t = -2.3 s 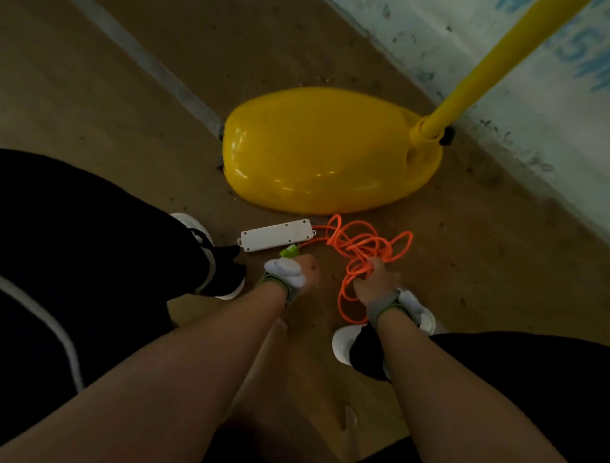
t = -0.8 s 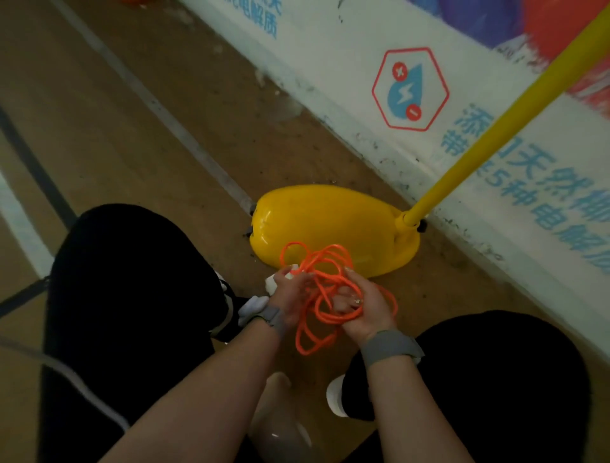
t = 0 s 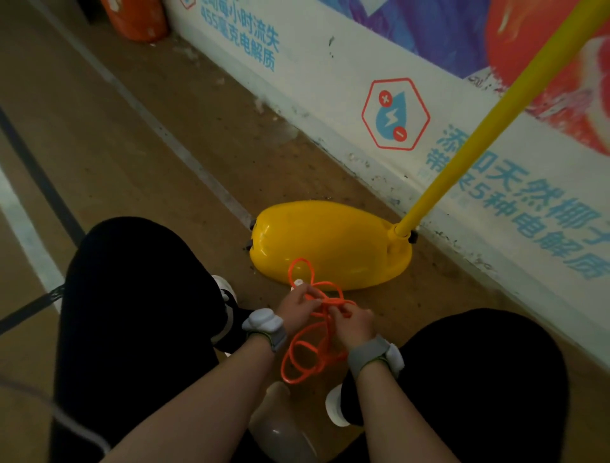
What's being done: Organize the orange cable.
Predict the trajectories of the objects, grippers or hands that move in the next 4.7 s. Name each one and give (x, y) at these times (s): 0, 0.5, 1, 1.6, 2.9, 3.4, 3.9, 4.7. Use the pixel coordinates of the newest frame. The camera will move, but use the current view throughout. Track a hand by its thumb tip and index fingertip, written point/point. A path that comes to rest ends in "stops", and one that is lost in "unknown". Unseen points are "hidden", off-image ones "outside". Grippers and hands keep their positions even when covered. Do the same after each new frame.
white power strip with orange cable: (315, 323) (319, 331) (318, 331) (320, 336) (315, 321) (311, 296) (312, 319) (318, 314)
left hand: (322, 301)/(322, 300) (288, 303)/(274, 296) (320, 301)/(308, 295) (321, 304)/(319, 304) (299, 284)/(300, 296) (296, 259)/(305, 261) (304, 286)/(298, 292) (311, 278)/(309, 287)
right hand: (330, 304)/(330, 310) (335, 305)/(324, 308) (333, 307)/(323, 314) (331, 308)/(335, 314) (364, 280)/(352, 277) (317, 315)/(320, 319) (327, 319)/(324, 320) (347, 317)/(343, 311)

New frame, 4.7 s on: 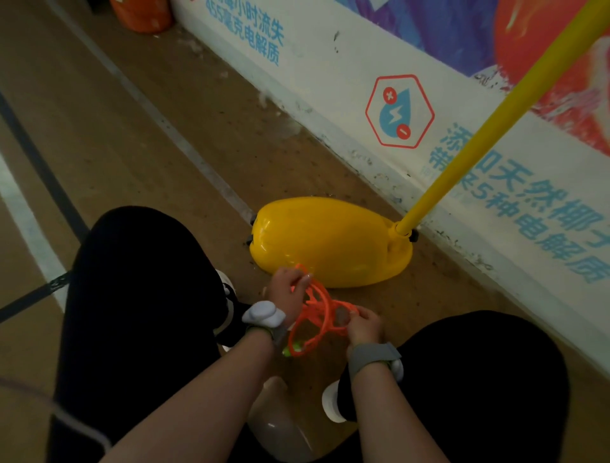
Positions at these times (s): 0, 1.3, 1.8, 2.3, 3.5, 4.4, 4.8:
white power strip with orange cable: (316, 310) (319, 328) (309, 346) (310, 349) (303, 330) (310, 312) (305, 332)
left hand: (311, 274)/(308, 283) (299, 300)/(299, 300) (312, 315)/(304, 311) (331, 314)/(321, 308) (300, 254)/(318, 260) (306, 320)/(305, 318) (324, 282)/(316, 295)
right hand: (345, 314)/(342, 308) (342, 317)/(345, 336) (327, 326)/(327, 336) (336, 338)/(333, 337) (282, 335)/(282, 333) (348, 286)/(349, 284) (309, 337)/(304, 324)

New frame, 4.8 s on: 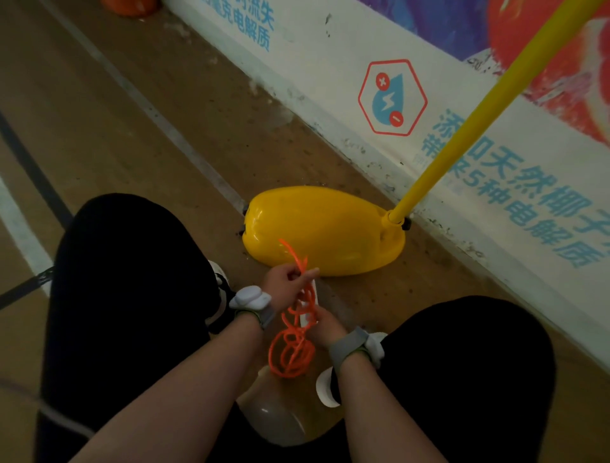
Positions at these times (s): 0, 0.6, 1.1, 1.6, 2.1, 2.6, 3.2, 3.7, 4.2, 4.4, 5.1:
white power strip with orange cable: (297, 320) (305, 302) (307, 278) (320, 276) (315, 284) (302, 290) (308, 308) (306, 311) (303, 306) (311, 301) (307, 304)
left hand: (316, 270)/(307, 283) (313, 273)/(304, 277) (299, 274)/(300, 269) (305, 282)/(318, 276) (306, 276)/(312, 272) (273, 280)/(281, 286) (314, 276)/(319, 275) (314, 287)/(322, 274) (300, 274)/(306, 279) (300, 276)/(312, 261) (309, 272)/(307, 288)
right hand: (302, 325)/(296, 312) (347, 284)/(334, 285) (358, 278)/(353, 279) (341, 284)/(373, 290) (301, 288)/(318, 274) (322, 267)/(318, 283) (313, 279)/(320, 276) (304, 300)/(311, 288) (314, 276)/(310, 286) (348, 270)/(348, 287) (341, 280)/(331, 290)

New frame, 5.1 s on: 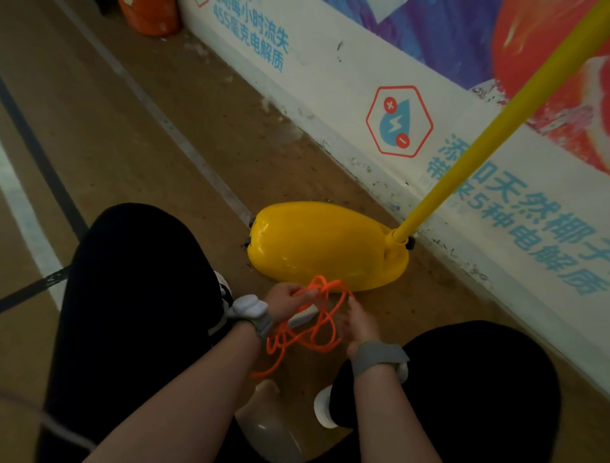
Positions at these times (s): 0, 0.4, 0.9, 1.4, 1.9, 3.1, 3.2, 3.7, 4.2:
white power strip with orange cable: (310, 320) (313, 328) (332, 291) (338, 216) (345, 197) (325, 181) (326, 179) (333, 168) (346, 176)
left hand: (313, 288)/(310, 303) (317, 289)/(321, 295) (305, 294)/(309, 286) (330, 214)/(339, 215) (356, 171)/(355, 176) (324, 152)/(328, 149) (324, 149)/(327, 146) (342, 136)/(348, 136) (350, 143)/(348, 155)
right hand: (344, 297)/(334, 307) (332, 293)/(323, 303) (373, 232)/(376, 238) (396, 142)/(402, 144) (362, 152)/(360, 160) (334, 167)/(349, 150) (329, 172)/(334, 167) (334, 157)/(332, 157) (347, 153)/(349, 154)

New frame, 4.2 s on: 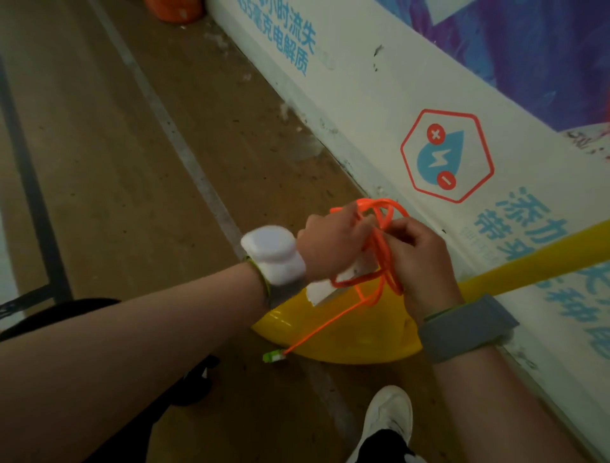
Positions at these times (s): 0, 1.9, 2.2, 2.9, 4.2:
white power strip with orange cable: (362, 263) hidden (359, 269) (356, 294) (351, 294)

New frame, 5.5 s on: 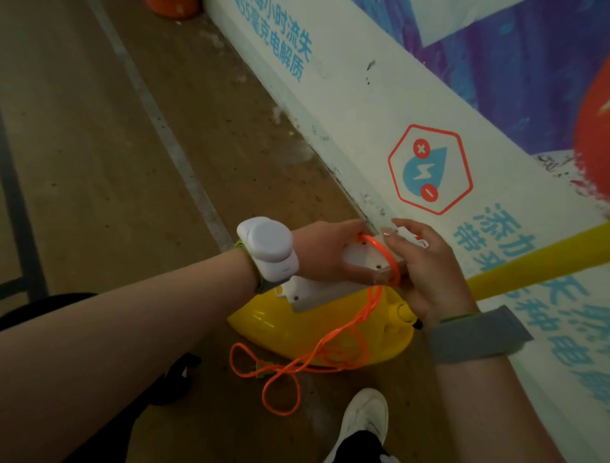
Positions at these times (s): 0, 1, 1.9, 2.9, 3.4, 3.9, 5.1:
white power strip with orange cable: (343, 296) (364, 292) (312, 290) (321, 288) (339, 298) (336, 306) (342, 287)
left hand: (383, 275)/(371, 238) (300, 263)/(321, 273) (353, 208)/(352, 226) (320, 185)/(326, 204) (327, 238)/(322, 240) (345, 242)/(343, 233) (306, 208)/(313, 208)
right hand: (381, 228)/(388, 217) (448, 219)/(419, 220) (354, 233)/(334, 249) (361, 242)/(367, 253) (393, 236)/(391, 244) (359, 237)/(364, 245) (389, 220)/(382, 243)

